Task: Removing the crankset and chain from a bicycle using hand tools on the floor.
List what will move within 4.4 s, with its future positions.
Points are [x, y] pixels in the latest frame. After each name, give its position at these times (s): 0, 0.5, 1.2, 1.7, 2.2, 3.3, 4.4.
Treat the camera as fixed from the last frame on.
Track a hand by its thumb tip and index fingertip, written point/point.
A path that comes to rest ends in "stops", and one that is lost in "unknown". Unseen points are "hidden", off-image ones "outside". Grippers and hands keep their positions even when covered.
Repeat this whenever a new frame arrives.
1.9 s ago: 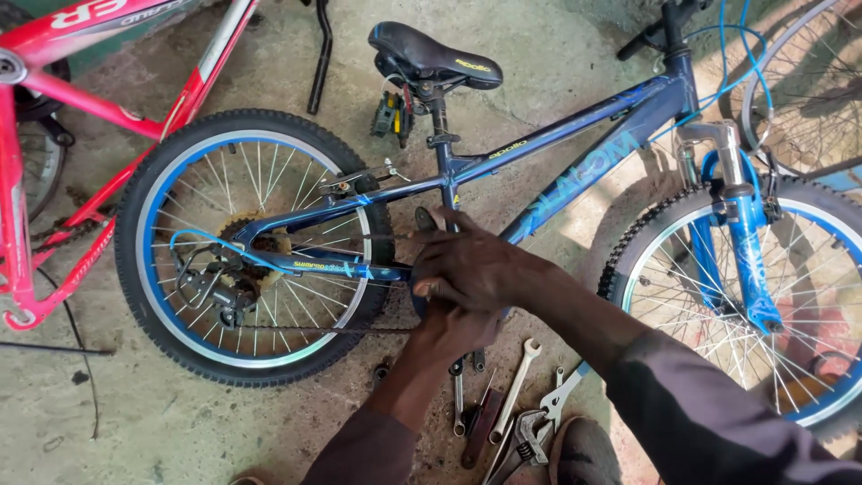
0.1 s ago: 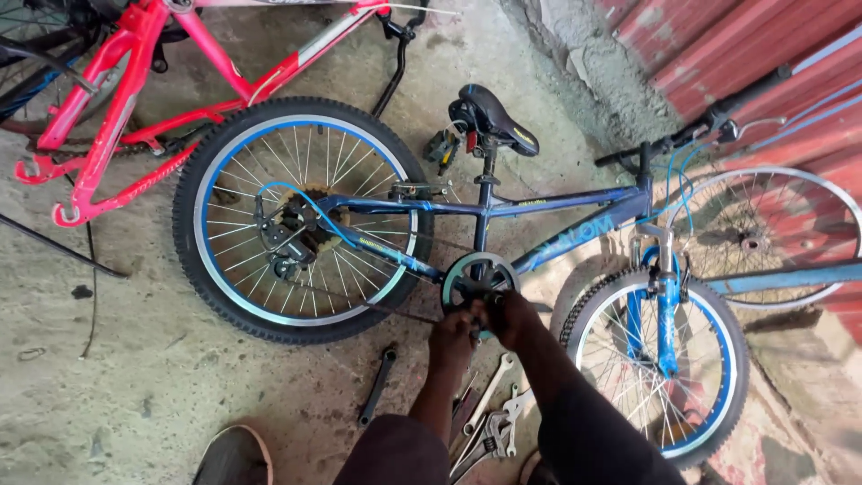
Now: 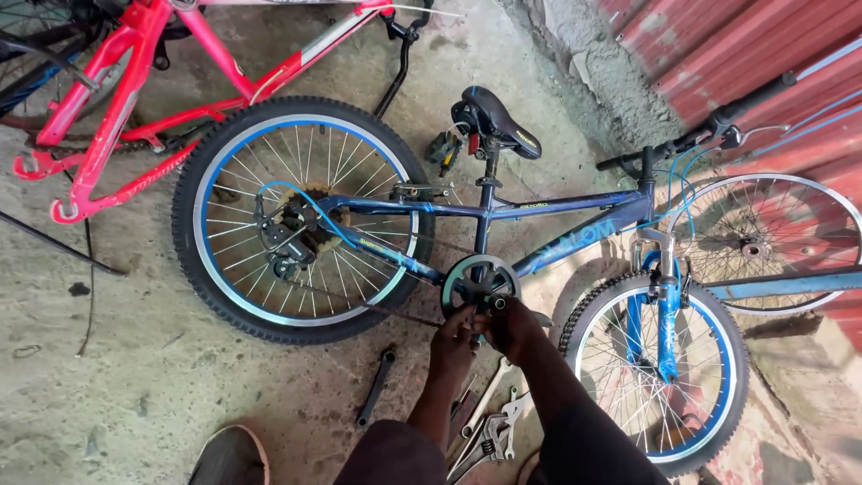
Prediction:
socket wrench with dark handle: [502, 306] [499, 312] [491, 305] [485, 299] [503, 307] [504, 336] [496, 312]
left hand: [464, 325]/[473, 312] [473, 303]/[483, 294] [460, 315]/[464, 327] [450, 258]/[467, 275] [466, 303]/[473, 303] [472, 349]/[472, 355] [472, 340]/[482, 365]
right hand: [503, 296]/[499, 311] [489, 327]/[514, 312] [485, 305]/[494, 319] [472, 302]/[482, 287] [516, 292]/[513, 305] [479, 303]/[499, 304] [502, 320]/[496, 357]

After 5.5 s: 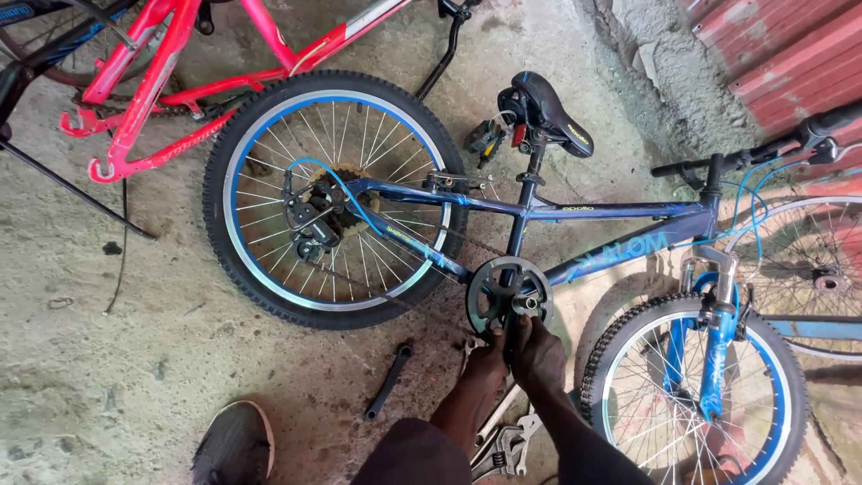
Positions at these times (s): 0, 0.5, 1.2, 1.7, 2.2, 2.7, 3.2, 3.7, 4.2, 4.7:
socket wrench with dark handle: [528, 313] [534, 296] [530, 322] [534, 289] [522, 320] [521, 285] [528, 312] [521, 310] [514, 309] [508, 314]
left hand: [498, 326]/[510, 364] [491, 334]/[501, 371] [453, 357]/[483, 361] [451, 360]/[484, 366] [443, 351]/[470, 361] [446, 344]/[473, 358] [455, 343]/[472, 358] [458, 347]/[471, 362] [460, 373]/[465, 358] [488, 376]/[473, 366]
right hand: [523, 316]/[518, 339] [528, 265]/[544, 272] [493, 383]/[487, 381] [454, 294]/[468, 290] [520, 323]/[533, 350] [495, 274]/[512, 287] [515, 357]/[530, 354] [475, 284]/[486, 268] [502, 311]/[505, 335] [489, 328]/[504, 337]

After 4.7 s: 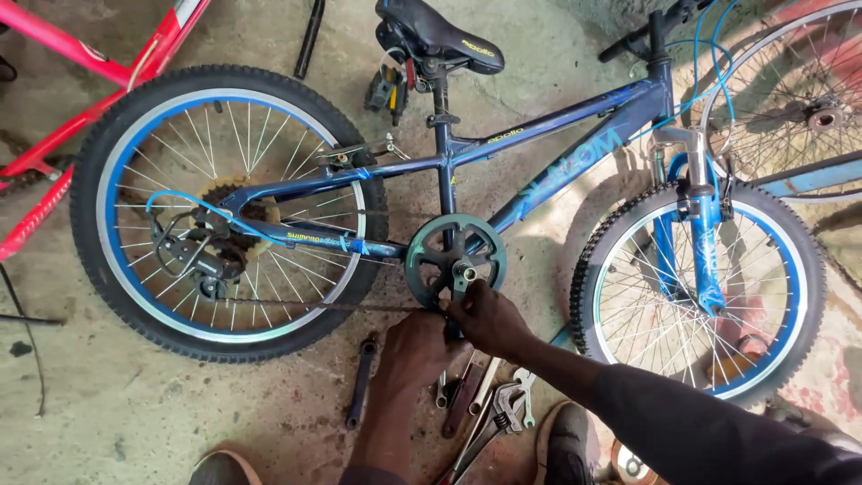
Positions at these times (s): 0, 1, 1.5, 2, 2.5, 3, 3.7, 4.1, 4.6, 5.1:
black crankset (chainring with crank arm): [455, 263] [448, 258] [462, 261] [473, 261] [472, 260] [455, 262] [470, 265] [470, 265] [470, 265] [464, 268]
socket wrench with dark handle: [466, 282] [465, 281] [464, 281] [466, 284] [466, 281] [467, 275] [475, 245] [446, 313] hidden hidden
left hand: [462, 354]/[446, 347] [439, 300]/[437, 293] [468, 289]/[461, 276] [464, 298]/[473, 269] [469, 295]/[459, 267] [449, 305]/[447, 308] [417, 269]/[421, 254] [368, 262]/[372, 253] [408, 299]/[406, 299] [402, 275]/[393, 264]
right hand: [449, 305]/[471, 306] [398, 291]/[394, 285] [481, 302]/[478, 300] [464, 317]/[475, 304] [468, 311]/[477, 310] [451, 288]/[475, 270] [539, 198]/[525, 196] [434, 373]/[435, 381] [471, 330]/[465, 330] [500, 256]/[497, 264]

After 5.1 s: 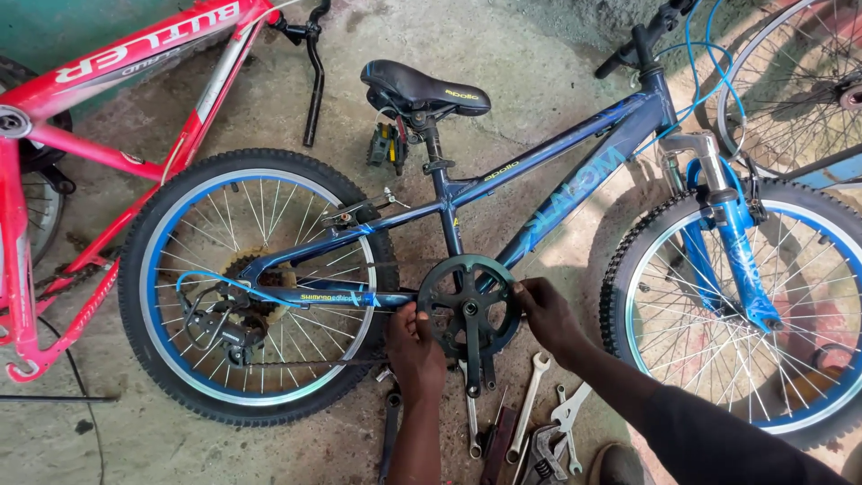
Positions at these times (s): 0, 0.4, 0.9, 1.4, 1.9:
black crankset (chainring with crank arm): [469, 309] [436, 311] [419, 417] [426, 415] [378, 403]
bicycle chain: [330, 362] [323, 368] [318, 413] [316, 413] [417, 355]
left hand: [422, 317]/[415, 307] [391, 300]/[375, 307] [369, 317]/[395, 312] [421, 348]/[410, 363] [310, 339]/[345, 368]
right hand: [515, 288]/[515, 295] [472, 295]/[469, 313] [430, 394]/[433, 393] [435, 376]/[430, 376] [453, 330]/[476, 320]

